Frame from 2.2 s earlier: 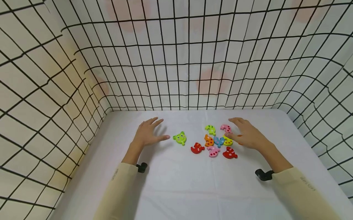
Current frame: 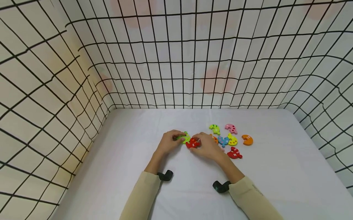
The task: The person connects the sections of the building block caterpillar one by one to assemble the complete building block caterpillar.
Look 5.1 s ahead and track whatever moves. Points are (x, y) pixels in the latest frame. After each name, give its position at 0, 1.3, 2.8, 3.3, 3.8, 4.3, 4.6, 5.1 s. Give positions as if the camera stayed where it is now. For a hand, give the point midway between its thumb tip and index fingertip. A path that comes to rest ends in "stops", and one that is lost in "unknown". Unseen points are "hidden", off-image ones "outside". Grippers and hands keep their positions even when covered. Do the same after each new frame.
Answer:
red caterpillar block: (193, 143) (191, 144) (186, 143) stops
orange spotted caterpillar block: (215, 140) hidden (208, 141) (202, 142) (194, 145) (193, 146) stops
right hand: (193, 143) (195, 143) (209, 142) (202, 142) (195, 145) (193, 146) (193, 147) (199, 145)

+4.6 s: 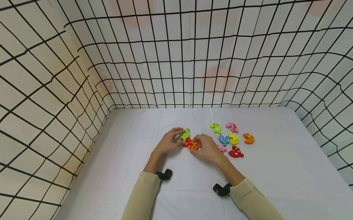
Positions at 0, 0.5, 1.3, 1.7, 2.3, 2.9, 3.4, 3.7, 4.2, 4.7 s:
pink spotted caterpillar block: (222, 149) (222, 150) (222, 151) (222, 151) (218, 145) (203, 140) (197, 140) stops
right hand: (194, 146) (200, 145) (221, 153) (220, 153) (215, 147) (202, 142) (197, 141) (196, 142) (197, 141) (212, 137)

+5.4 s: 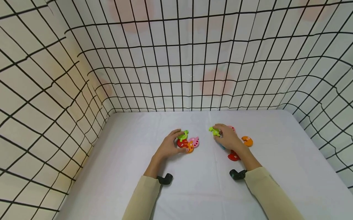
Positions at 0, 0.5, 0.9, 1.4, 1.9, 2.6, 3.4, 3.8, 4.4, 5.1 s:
lime green caterpillar body block: (215, 131) (215, 132) (215, 132) (212, 134) (203, 135) (199, 138) stops
right hand: (215, 132) (216, 133) (216, 133) (214, 135) (204, 137) (201, 138) (211, 137) (220, 140) (225, 144) (225, 143)

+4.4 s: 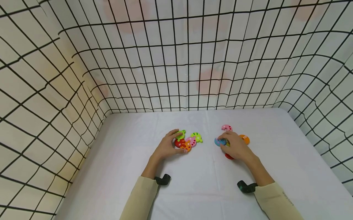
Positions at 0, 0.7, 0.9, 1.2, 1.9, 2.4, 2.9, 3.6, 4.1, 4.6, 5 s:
blue caterpillar block: (220, 142) (220, 142) (220, 141) (218, 140) (206, 139) (203, 140) stops
right hand: (222, 142) (222, 142) (222, 141) (220, 140) (206, 139) (204, 140) (203, 141) (220, 139) (230, 140) stops

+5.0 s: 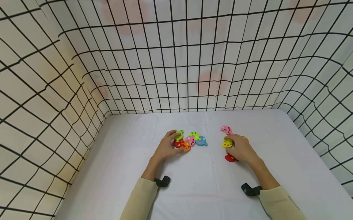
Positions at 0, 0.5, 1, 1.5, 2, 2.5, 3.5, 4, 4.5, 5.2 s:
yellow spotted caterpillar block: (227, 143) (225, 141) (221, 141) (214, 142) (207, 144) stops
red caterpillar block with white crosses: (231, 158) (231, 158) (231, 158) (231, 158) (231, 158) (231, 158) (231, 158) (233, 155) (232, 152) (227, 147)
right hand: (228, 143) (226, 141) (223, 141) (215, 141) (208, 144) (208, 145) (229, 146) (230, 155) (230, 152) (229, 148)

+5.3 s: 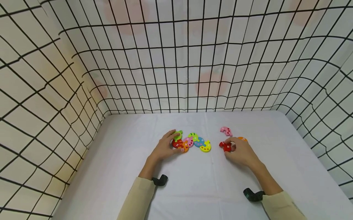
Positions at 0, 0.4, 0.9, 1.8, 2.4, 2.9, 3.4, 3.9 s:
red caterpillar block with white crosses: (226, 146) (222, 141) (216, 138) (210, 141) stops
right hand: (227, 148) (223, 143) (218, 140) (212, 143) (212, 143) (227, 134) stops

